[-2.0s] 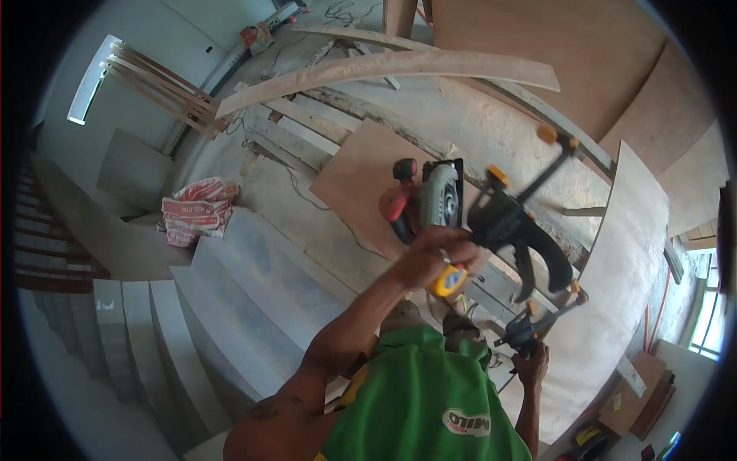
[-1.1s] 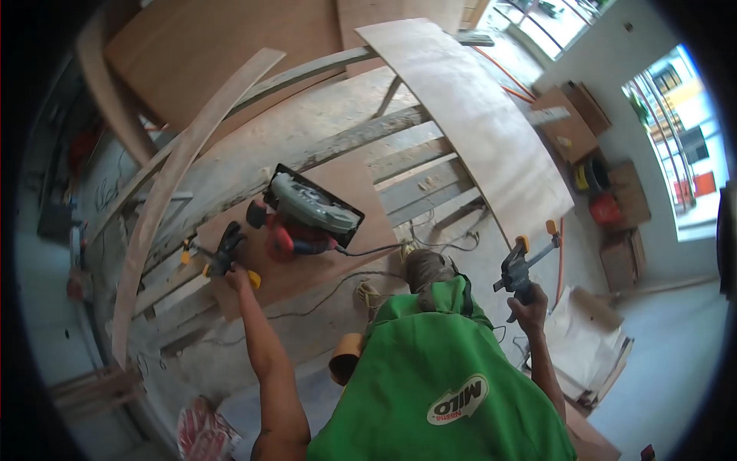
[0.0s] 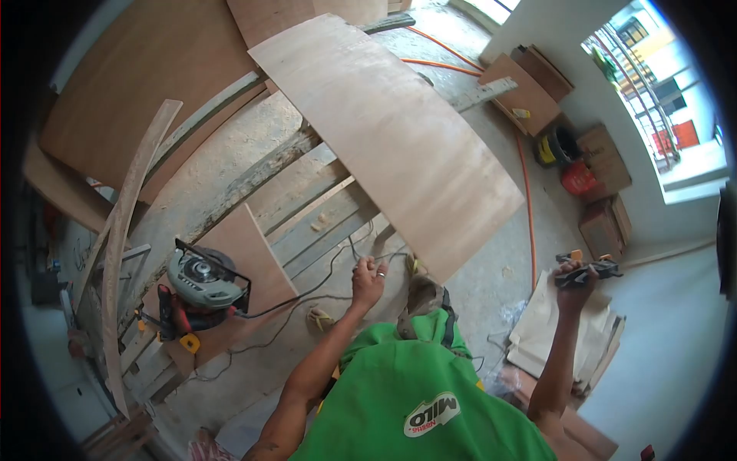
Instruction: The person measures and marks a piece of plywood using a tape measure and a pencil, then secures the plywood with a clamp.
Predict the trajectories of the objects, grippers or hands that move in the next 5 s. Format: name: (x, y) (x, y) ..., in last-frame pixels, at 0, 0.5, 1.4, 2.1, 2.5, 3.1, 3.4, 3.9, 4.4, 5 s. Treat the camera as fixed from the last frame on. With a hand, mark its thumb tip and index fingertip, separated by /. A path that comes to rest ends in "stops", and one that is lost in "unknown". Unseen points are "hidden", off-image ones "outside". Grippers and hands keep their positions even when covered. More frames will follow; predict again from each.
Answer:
black and orange bar clamp: (584, 271) (533, 190) (513, 231) (481, 220) (478, 216) (479, 217) (488, 220) (476, 208) (469, 204) (465, 203)
long pale plywood sheet: (386, 138) (403, 143) (364, 174) (337, 180) (336, 178) (336, 177) (339, 176) (335, 175) stops
left hand: (385, 263)/(372, 260) (401, 223)/(402, 236) (351, 283)/(351, 296) (324, 272)/(316, 285) (322, 263)/(314, 278) (336, 262)/(309, 281) (353, 298)/(330, 319) (354, 303)/(346, 320) stops
right hand: (591, 268)/(580, 258) (529, 188)/(524, 192) (504, 246)/(501, 244) (471, 234)/(468, 235) (468, 225)/(465, 228) (470, 222)/(466, 224) (484, 223)/(479, 226) (469, 215)/(467, 219) (467, 211)/(461, 216) (460, 207)/(459, 215)

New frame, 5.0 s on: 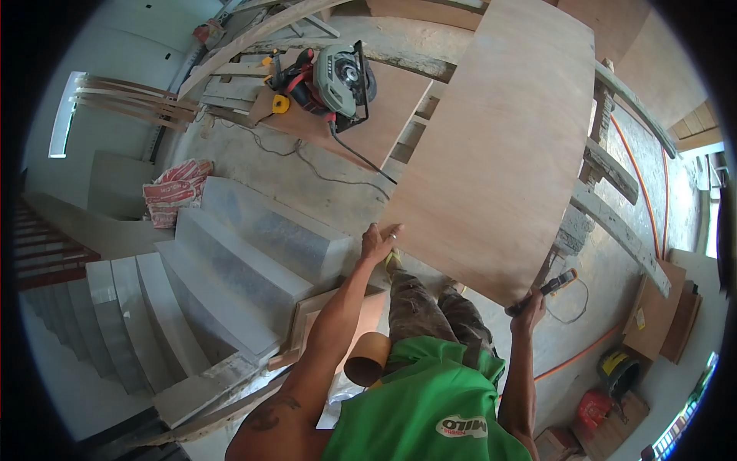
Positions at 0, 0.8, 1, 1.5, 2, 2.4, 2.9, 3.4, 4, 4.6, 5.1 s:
black and orange bar clamp: (546, 289) (551, 290) (553, 290) (550, 287) (547, 286) (551, 287) (528, 280) (468, 166) stops
long pale plywood sheet: (507, 144) (499, 147) (496, 146) (489, 140) (494, 137) (502, 135) (522, 129) stops
red and grey circular saw: (334, 84) (334, 84) (334, 84) (334, 84) (334, 84) (334, 84) (334, 84) (334, 84) (332, 83) (341, 85) (298, 115)
left hand: (403, 228)/(380, 229) (407, 225)/(386, 224) (405, 223)/(382, 224) (396, 215)/(375, 216) (396, 216)/(374, 220) (403, 222)/(384, 220) (342, 257)/(329, 252) (271, 251)/(268, 251) (263, 183)/(255, 174) (276, 111)/(281, 83) (279, 116)/(291, 91)
right hand: (540, 287)/(531, 289) (539, 287)/(533, 291) (539, 289)/(534, 290) (528, 288)/(528, 286) (531, 283)/(528, 283) (537, 283)/(535, 282) (513, 296)/(523, 290) (466, 192)/(478, 180) (286, 102)/(303, 87) (292, 84)/(307, 82) (250, 99)/(264, 104)

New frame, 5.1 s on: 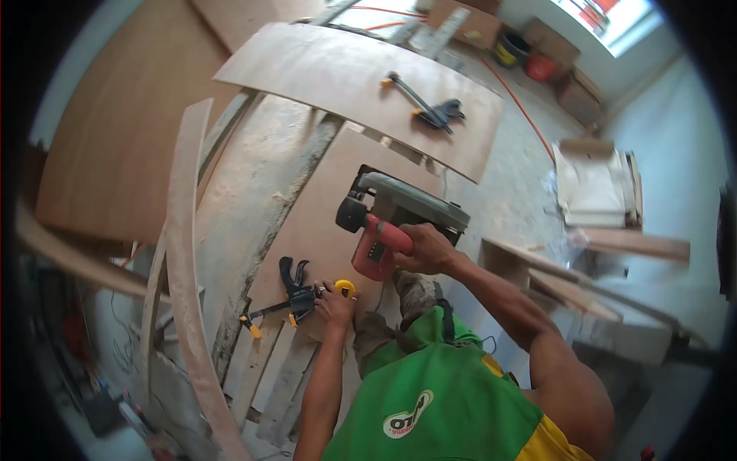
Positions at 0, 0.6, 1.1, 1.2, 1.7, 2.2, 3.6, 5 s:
black and orange bar clamp: (296, 300) (296, 300) (296, 300) (296, 300) (296, 300) (296, 300) (299, 290) (258, 420)
yellow tape measure: (344, 289) (342, 289) (338, 289) (338, 288) (344, 288) (339, 289) (472, 388) (461, 380)
red and grey circular saw: (401, 224) (476, 297) (479, 310) (478, 311) (471, 313) (466, 314) (457, 330) (457, 330)
left hand: (357, 294)/(325, 280) (357, 290)/(322, 280) (354, 290)/(324, 279) (355, 291)/(325, 280) (359, 290)/(335, 284) (354, 292)/(328, 285) (307, 298)/(297, 274) (267, 418)/(264, 407)
right hand: (399, 258)/(403, 243) (473, 296)/(474, 296) (473, 313)/(476, 314) (474, 314)/(476, 316) (460, 320)/(464, 320) (451, 330)/(455, 331) (478, 381)/(471, 376) (472, 369)/(461, 369)

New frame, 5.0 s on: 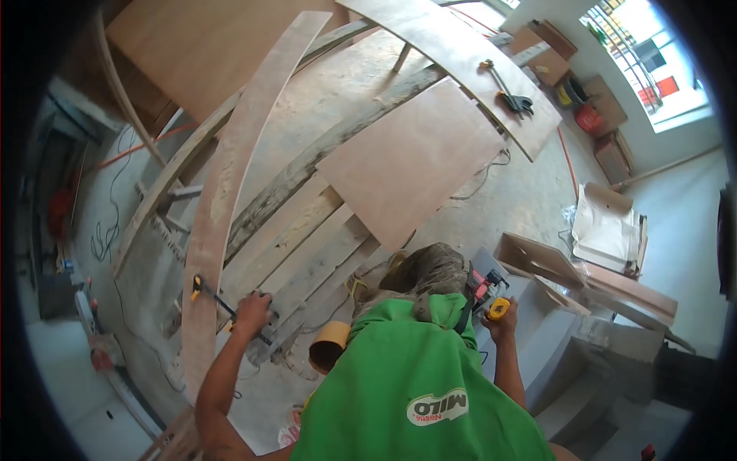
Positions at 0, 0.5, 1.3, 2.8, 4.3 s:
yellow tape measure: (499, 309) (494, 259) (482, 181) (466, 165) (568, 115)
short thick plywood panel: (415, 159) (413, 159) (423, 150) (440, 115) (507, 112)
left hand: (269, 312)/(270, 297) (361, 202)/(357, 213) (351, 180)/(346, 197) (412, 59)/(369, 80) (457, 104)/(443, 107)
right hand: (512, 296)/(501, 297) (499, 243)/(492, 248) (482, 157)/(472, 170) (466, 147)/(454, 152) (568, 96)/(560, 99)

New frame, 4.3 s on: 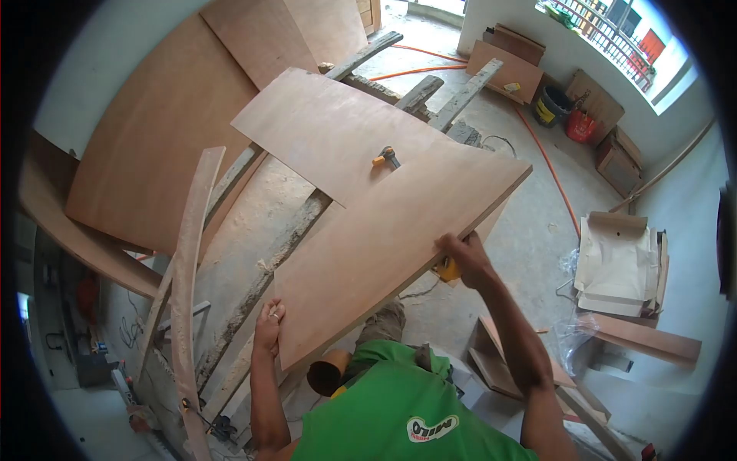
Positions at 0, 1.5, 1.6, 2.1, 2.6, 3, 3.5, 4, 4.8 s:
yellow tape measure: (447, 269) (311, 299) (287, 317) (235, 336) (452, 317) (505, 386) (535, 409) (521, 406) outside
short thick plywood panel: (391, 248) (273, 341) (260, 346) (212, 363) (228, 354) (237, 341) hidden hidden (240, 351)
short narrow plywood strip: hidden hidden hidden hidden hidden (553, 391) (559, 385) (552, 387) (572, 408)
left hand: (282, 303)/(282, 298) (295, 432)/(319, 411) (302, 418)/(325, 417) (269, 406)/(284, 403) (283, 387)/(292, 387) (327, 346)/(326, 354) (439, 304)/(425, 307) (461, 288)/(447, 291) (500, 266)/(492, 265)
right hand: (441, 235)/(441, 231) (273, 290)/(278, 282) (251, 310)/(262, 306) (218, 343)/(219, 344) (455, 315)/(455, 315) (517, 368)/(512, 372) (552, 400)/(546, 410) (534, 398)/(531, 410) (570, 452)/(563, 455)

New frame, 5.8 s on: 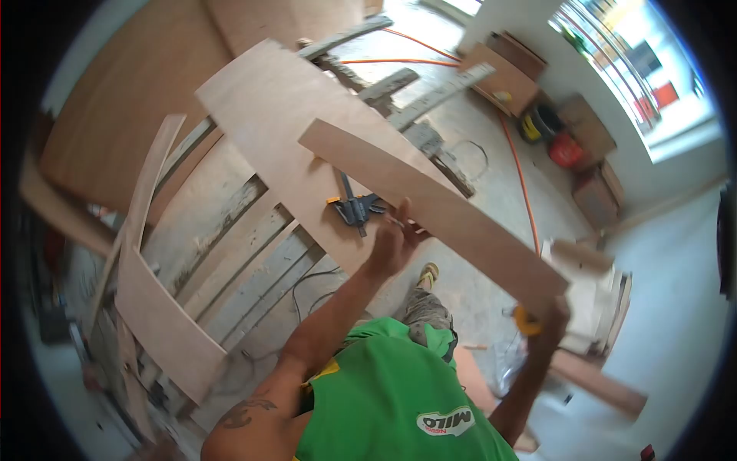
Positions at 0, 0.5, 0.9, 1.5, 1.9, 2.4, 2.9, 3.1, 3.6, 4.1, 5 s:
black and orange bar clamp: (354, 207) (354, 207) (354, 207) (354, 207) (354, 207) (354, 207) (360, 204) (359, 204) (355, 202) (314, 155) (288, 123)
yellow tape measure: (526, 320) (479, 261) (493, 227) (500, 189) (498, 191) (501, 173) (512, 169) (513, 181) (498, 207) (501, 194) (444, 134)
short narrow plywood strip: (435, 207) (439, 177) (472, 166) (497, 140) (484, 137) (512, 134) (463, 129) (444, 135) (405, 145) (397, 96) (344, 159)
left hand: (396, 204)/(412, 191) (335, 180)/(374, 154) (388, 172)/(393, 157) (402, 151)/(420, 126) (378, 158)/(400, 132) (381, 161)/(409, 140) (381, 202)/(379, 212) (382, 205)/(342, 208) (371, 208)/(326, 201) (327, 155)/(297, 160) (263, 240)/(261, 243)
right hand: (556, 307)/(545, 291) (469, 235)/(458, 242) (481, 199)/(469, 208) (495, 150)/(474, 165) (493, 150)/(472, 166) (501, 129)/(478, 141) (520, 135)/(504, 142) (510, 153)/(503, 159) (502, 180)/(491, 191) (512, 167)/(495, 171) (418, 127)/(426, 133)

